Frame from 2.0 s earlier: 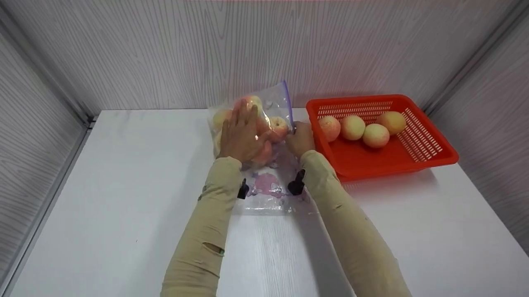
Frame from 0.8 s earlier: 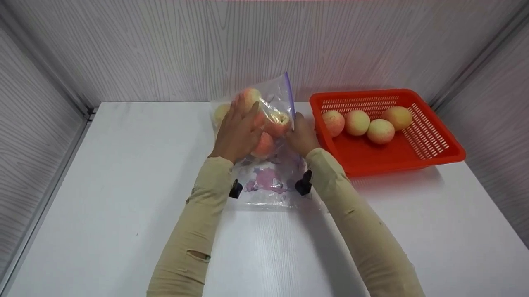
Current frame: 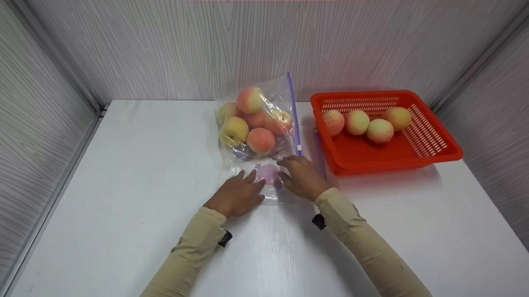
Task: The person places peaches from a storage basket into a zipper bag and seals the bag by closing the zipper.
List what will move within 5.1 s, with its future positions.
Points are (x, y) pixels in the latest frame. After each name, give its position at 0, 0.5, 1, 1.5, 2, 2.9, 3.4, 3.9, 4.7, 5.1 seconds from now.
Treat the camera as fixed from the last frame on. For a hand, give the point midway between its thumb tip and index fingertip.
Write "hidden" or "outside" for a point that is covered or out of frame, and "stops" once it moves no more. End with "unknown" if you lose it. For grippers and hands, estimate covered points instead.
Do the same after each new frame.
clear zipper bag with cartoon prints: (269, 172) (270, 172) (272, 171) (271, 175) (271, 183) (274, 206) (269, 211) (251, 212) (248, 210) (245, 211)
left hand: (261, 183) (262, 175) (264, 153) (262, 154) (258, 153) (269, 171) (274, 199) (258, 198) (284, 197) (281, 197)
right hand: (273, 166) (277, 181) (264, 179) (260, 188) (262, 202) (261, 230) (256, 236) (285, 188) (301, 166) (299, 167)

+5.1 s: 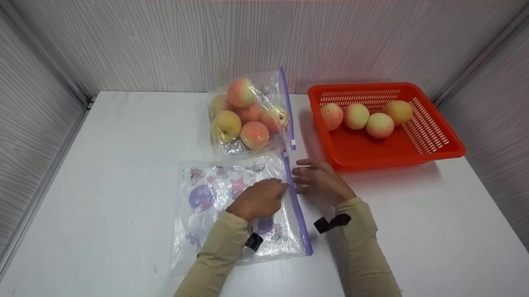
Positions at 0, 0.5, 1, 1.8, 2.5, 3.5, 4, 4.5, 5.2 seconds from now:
clear zipper bag with cartoon prints: (238, 210) (236, 210) (231, 211) (224, 213) (236, 206) (234, 196) (230, 197) (237, 193) (248, 182)
left hand: (276, 196) (274, 194) (273, 191) (272, 169) (276, 155) (276, 156) (273, 167) (265, 159) (225, 151)
right hand: (294, 164) (292, 164) (287, 165) (277, 164) (278, 155) (279, 155) (276, 159) (282, 159) (297, 156)

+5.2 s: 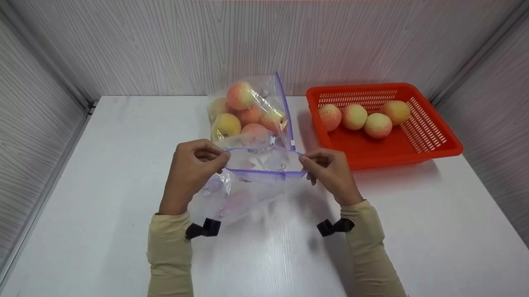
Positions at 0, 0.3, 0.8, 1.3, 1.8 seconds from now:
left hand: (225, 152) (217, 154) (239, 151) (249, 149) (251, 150)
right hand: (296, 156) (301, 156) (301, 156) (305, 153) (381, 102)

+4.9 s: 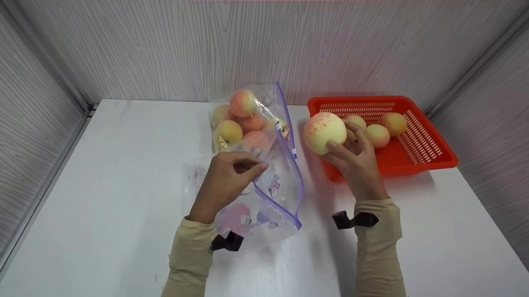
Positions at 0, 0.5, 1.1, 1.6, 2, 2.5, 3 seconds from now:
clear zipper bag with cartoon prints: (246, 196) (246, 192) (247, 191) (247, 191) (247, 191) (238, 183) (237, 185)
pink speckled peach: (324, 134) (318, 139) (299, 154) (294, 158) (292, 161) (264, 198) (251, 198)
right hand: (332, 127) (324, 133) (303, 147) (296, 152) (293, 155) (290, 155) (316, 139)

